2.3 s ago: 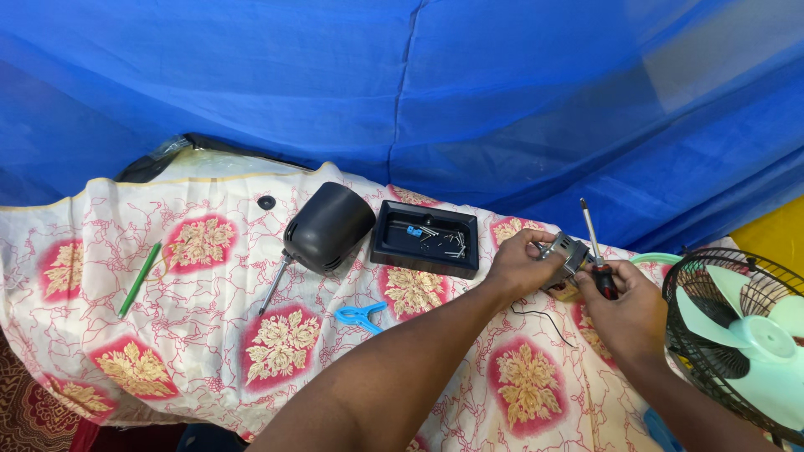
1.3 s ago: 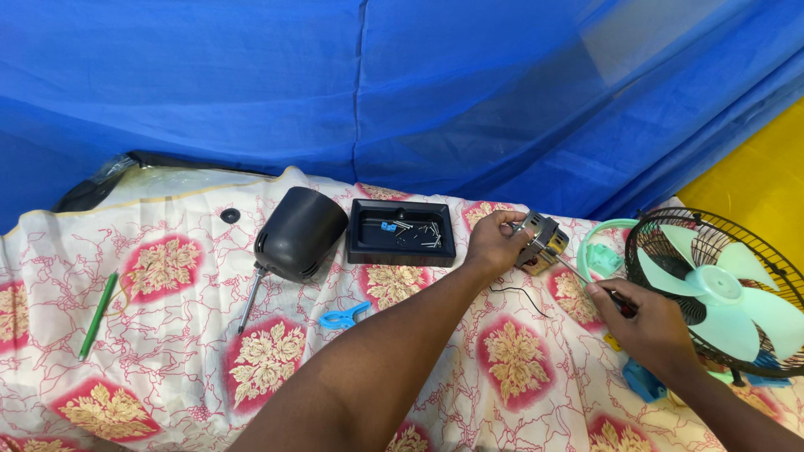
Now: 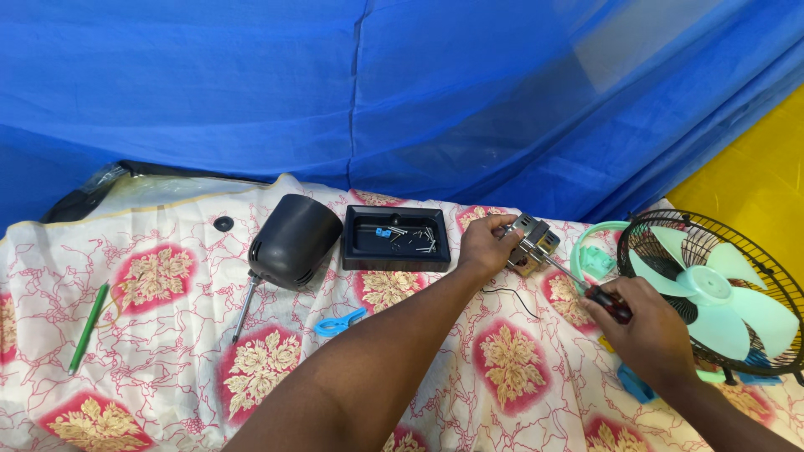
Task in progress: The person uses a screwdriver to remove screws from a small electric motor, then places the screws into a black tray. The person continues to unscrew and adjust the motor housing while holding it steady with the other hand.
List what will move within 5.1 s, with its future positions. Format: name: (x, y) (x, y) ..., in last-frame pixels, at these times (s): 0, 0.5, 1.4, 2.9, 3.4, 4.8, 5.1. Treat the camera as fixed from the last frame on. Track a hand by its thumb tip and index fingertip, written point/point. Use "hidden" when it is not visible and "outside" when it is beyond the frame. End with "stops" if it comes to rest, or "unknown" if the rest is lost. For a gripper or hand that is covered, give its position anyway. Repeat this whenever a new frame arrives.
left hand: (520, 233)/(516, 221) (520, 230)/(515, 218) (521, 235)/(521, 229) (518, 243)/(521, 235) stops

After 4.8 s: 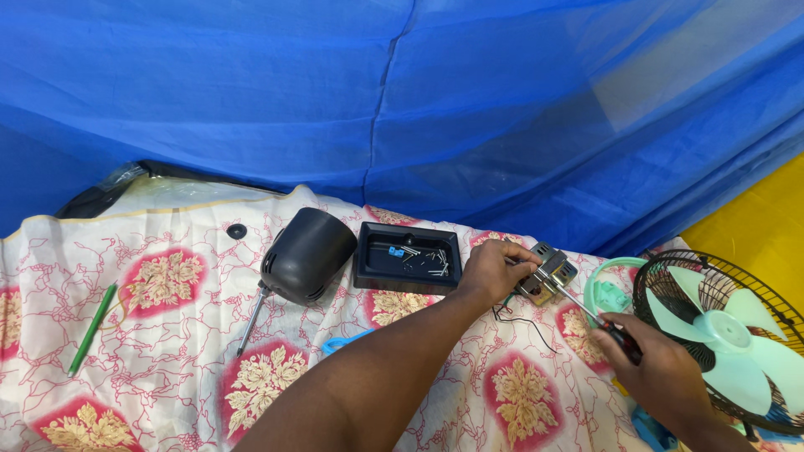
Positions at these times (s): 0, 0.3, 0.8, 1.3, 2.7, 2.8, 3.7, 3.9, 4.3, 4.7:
left hand: (533, 268)/(539, 260) (532, 268)/(538, 260) (534, 268)/(539, 260) (533, 268)/(539, 260) (534, 268)/(540, 260) (534, 268)/(540, 260) (535, 272)/(538, 264) (535, 272)/(536, 264) (540, 261)/(527, 253) (537, 267)/(524, 248)

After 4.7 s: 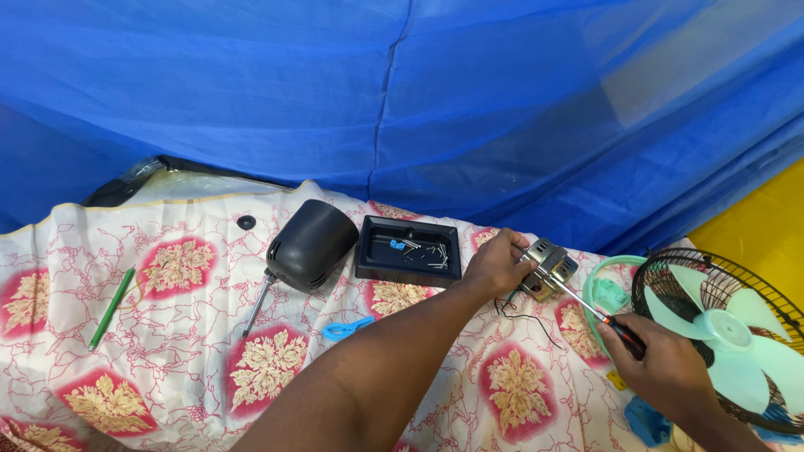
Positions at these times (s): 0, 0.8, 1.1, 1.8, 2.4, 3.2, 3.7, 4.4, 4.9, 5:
screwdriver with red and black handle: (601, 316) (602, 320) (601, 322) (598, 322) (598, 323) (591, 323) (593, 329) (593, 322) (586, 326) (586, 327)
left hand: (534, 265)/(522, 248) (536, 265)/(522, 256) (537, 268)/(525, 254) (531, 269)/(534, 264) (530, 269)/(533, 262) stops
right hand: (598, 328)/(611, 324) (597, 332)/(612, 323) (602, 340)/(622, 316) (601, 337)/(609, 322) (602, 339)/(608, 332) (587, 342)/(613, 332) (588, 345)/(611, 335) (590, 340)/(605, 334) (580, 339)/(588, 343) (586, 339)/(584, 344)

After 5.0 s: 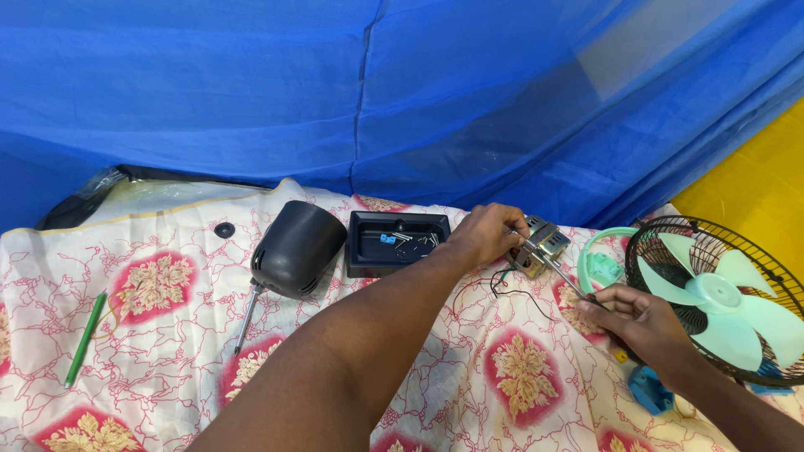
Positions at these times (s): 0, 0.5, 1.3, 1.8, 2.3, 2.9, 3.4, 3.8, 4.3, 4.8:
screwdriver with red and black handle: (585, 298) (588, 297) (583, 294) (586, 293) (588, 303) (581, 301) (612, 284) (589, 265) (597, 274) (593, 261)
small metal electric motor: (538, 247) (539, 248) (536, 247) (539, 249) (538, 254) (540, 248) (539, 251) (542, 256) (549, 264) (552, 250)
left hand: (523, 239)/(524, 235) (520, 240)/(524, 234) (519, 239)/(522, 234) (522, 238)/(521, 234) (518, 244)/(521, 239) (522, 240)/(524, 233) (522, 255)/(520, 207) (527, 274)/(533, 218) (524, 301)/(539, 233) (526, 262)/(565, 214)
right hand: (587, 310)/(584, 315) (589, 307)/(586, 310) (583, 294)/(583, 321) (577, 305)/(584, 287) (581, 299)/(571, 303) (567, 295)/(576, 323) (586, 267)/(581, 285) (547, 261)/(570, 255) (554, 291)/(570, 258) (551, 277)/(580, 242)

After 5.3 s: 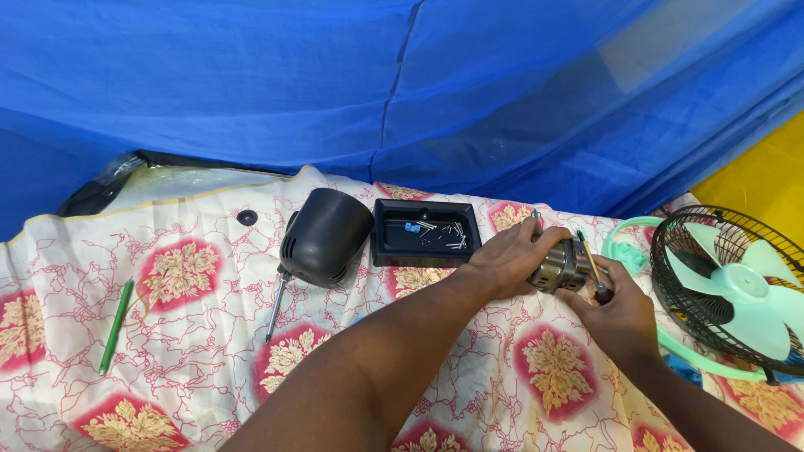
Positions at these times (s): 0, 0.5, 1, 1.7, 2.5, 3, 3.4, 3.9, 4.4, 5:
screwdriver with red and black handle: (597, 276) (595, 279) (592, 280) (619, 271) (667, 270) (646, 282) (634, 285) (620, 291) (607, 283) (614, 279)
small metal electric motor: (562, 264) (553, 264) (553, 266) (553, 265) (565, 283) (567, 258) (560, 260) (557, 262) stops
left hand: (540, 287)/(571, 232) (471, 224)/(465, 210) (466, 241)/(455, 222) (553, 214)/(546, 208) (626, 265)/(612, 247) (565, 297)/(560, 221) (545, 292)/(544, 222) (543, 290)/(544, 226) (551, 292)/(541, 228) (447, 222)/(445, 213)
right hand: (558, 295)/(589, 259) (563, 298)/(596, 265) (562, 301)/(593, 267) (588, 272)/(590, 257) (634, 257)/(630, 255) (606, 267)/(609, 270) (593, 274)/(596, 271) (578, 279)/(586, 282) (578, 286)/(580, 275) (584, 279)/(591, 270)

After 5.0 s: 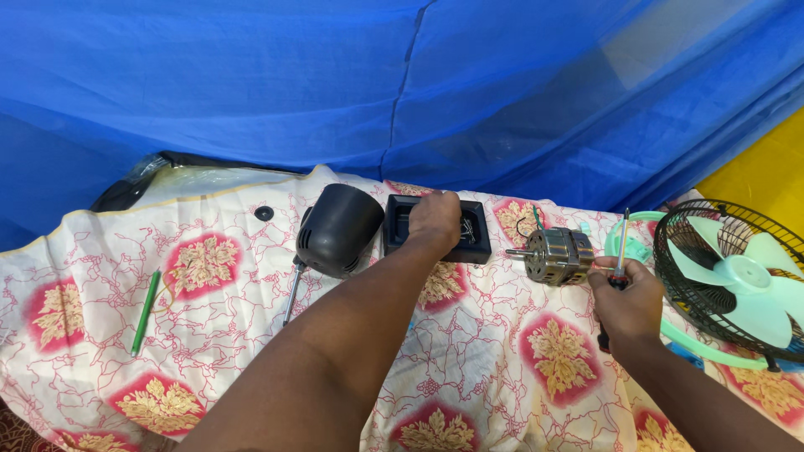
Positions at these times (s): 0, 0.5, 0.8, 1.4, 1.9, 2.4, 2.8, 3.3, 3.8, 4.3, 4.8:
screwdriver with red and black handle: (619, 271) (625, 271) (621, 271) (629, 268) (632, 262) (631, 253) (600, 246) stops
left hand: (455, 219)/(453, 211) (449, 216)/(452, 213) (444, 214)/(439, 212) (429, 217)/(424, 211) (428, 220)/(432, 222) (440, 238)/(454, 226) (439, 242)/(457, 230) (458, 237)/(450, 230) (477, 266)/(472, 250) (480, 271)/(484, 251) (480, 270)/(472, 237)
right hand: (590, 272)/(597, 264) (597, 272)/(603, 264) (594, 273)/(601, 264) (604, 270)/(608, 262) (607, 262)/(611, 254) (606, 257)/(610, 249) (567, 245)/(576, 233) (564, 248)/(573, 234) stops

